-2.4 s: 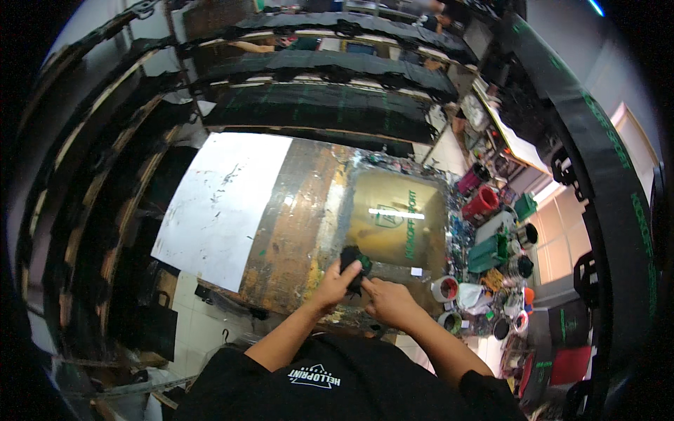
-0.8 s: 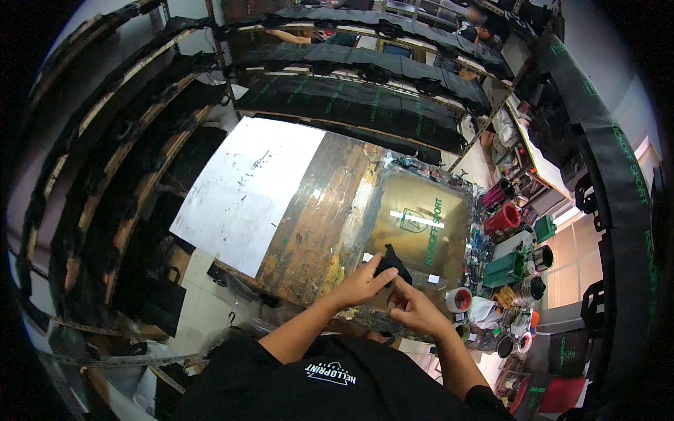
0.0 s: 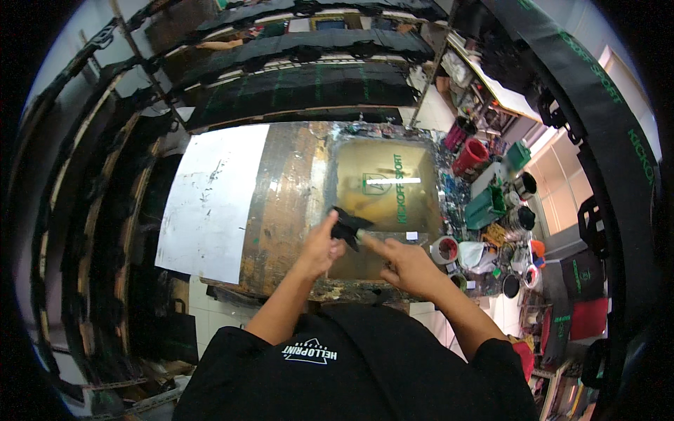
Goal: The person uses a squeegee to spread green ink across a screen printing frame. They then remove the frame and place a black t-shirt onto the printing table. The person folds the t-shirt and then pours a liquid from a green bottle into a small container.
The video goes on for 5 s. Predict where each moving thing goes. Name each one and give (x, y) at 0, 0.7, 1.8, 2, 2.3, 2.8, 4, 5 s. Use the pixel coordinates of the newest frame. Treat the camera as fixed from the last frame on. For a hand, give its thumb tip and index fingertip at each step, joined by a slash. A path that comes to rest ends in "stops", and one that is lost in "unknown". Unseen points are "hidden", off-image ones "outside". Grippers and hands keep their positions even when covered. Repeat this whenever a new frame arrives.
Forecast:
black cloth rag: (349, 226) (373, 225) (387, 238) (385, 237) (380, 233) (422, 252) (487, 248) (487, 248)
green open-top ink container: (484, 207) (484, 207) (484, 207) (484, 207) (484, 207) (484, 207) (484, 207) (463, 189)
small translucent bottle with white cap: (519, 256) (519, 256) (519, 256) (519, 256) (519, 256) (519, 256) (510, 262) (524, 273)
left hand: (333, 213)/(341, 226) (384, 216)/(383, 224) (404, 225)/(397, 243) (398, 225)/(395, 243) (397, 217)/(396, 236) (453, 250)/(431, 250) (469, 237)/(457, 204) (462, 213)/(450, 184)
right hand: (386, 268)/(365, 233) (391, 283)/(384, 240) (421, 258)/(405, 241) (413, 263)/(404, 242) (406, 270)/(405, 235) (442, 274)/(460, 251) (514, 265)/(516, 274) (530, 278)/(531, 277)

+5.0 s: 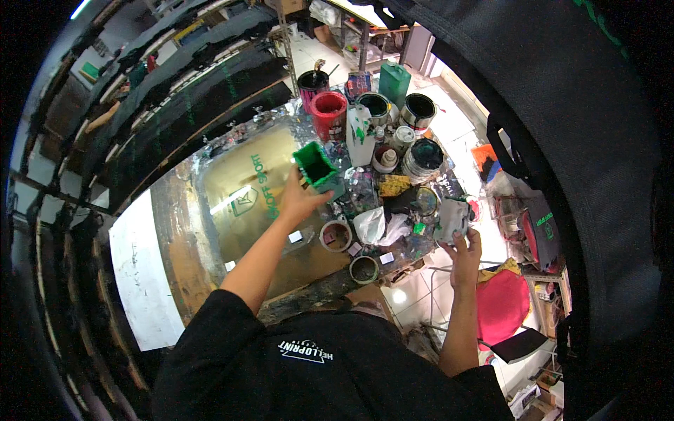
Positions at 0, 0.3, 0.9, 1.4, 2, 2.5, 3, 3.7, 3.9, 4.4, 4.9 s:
green open-top ink container: (316, 167) (298, 182) (306, 194) (307, 195) (303, 196) (299, 192) (299, 190) (302, 198) (302, 198) stops
small translucent bottle with white cap: (452, 221) (387, 196) (341, 178) (325, 181) (323, 183) (325, 185) (329, 184) (336, 188) (336, 190) (331, 189) (326, 187)
left hand: (330, 193)/(305, 166) (313, 200)/(287, 181) (308, 217)/(294, 174) (310, 207)/(308, 177) (313, 206)/(308, 174) (308, 208)/(295, 180) (304, 204)/(300, 180) (302, 205)/(308, 186) (303, 205)/(307, 184) (308, 206)/(306, 184) (309, 204)/(306, 182)
right hand: (457, 232)/(460, 226) (393, 211)/(400, 203) (334, 203)/(364, 169) (328, 203)/(344, 171) (331, 207)/(339, 175) (333, 204)/(339, 175) (336, 201)/(343, 177) (341, 201)/(350, 179) (342, 204)/(351, 181) (335, 206)/(343, 183) (333, 205)/(340, 180)

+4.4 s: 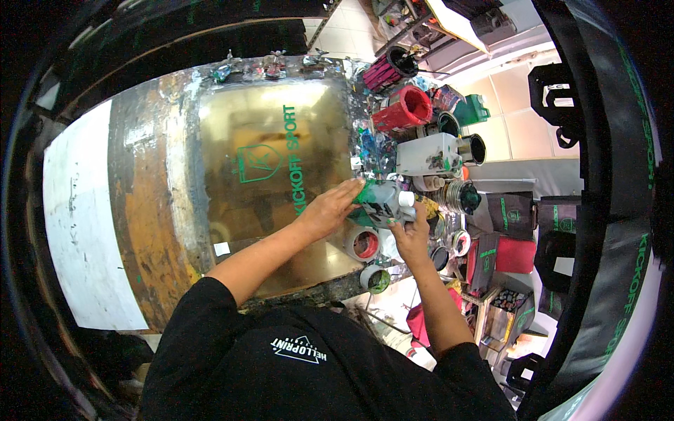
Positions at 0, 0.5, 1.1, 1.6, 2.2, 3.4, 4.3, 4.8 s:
left hand: (353, 207)/(363, 183) (356, 206)/(362, 181) (360, 212)/(367, 188) (360, 210)/(372, 188) (362, 214)/(371, 189) (362, 220)/(369, 191) stops

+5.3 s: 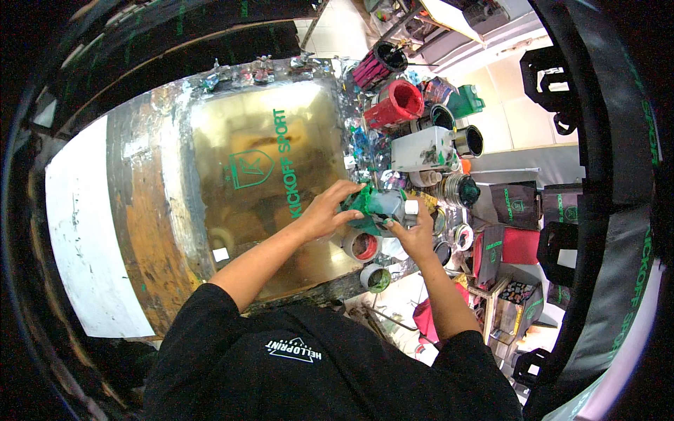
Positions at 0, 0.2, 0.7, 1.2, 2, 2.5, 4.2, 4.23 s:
left hand: (359, 216)/(362, 186) (362, 214)/(362, 184) (356, 217)/(360, 188) (348, 221)/(362, 192) (346, 214)/(365, 190) (346, 216)/(365, 190) (362, 214)/(360, 188) (362, 214)/(361, 189)

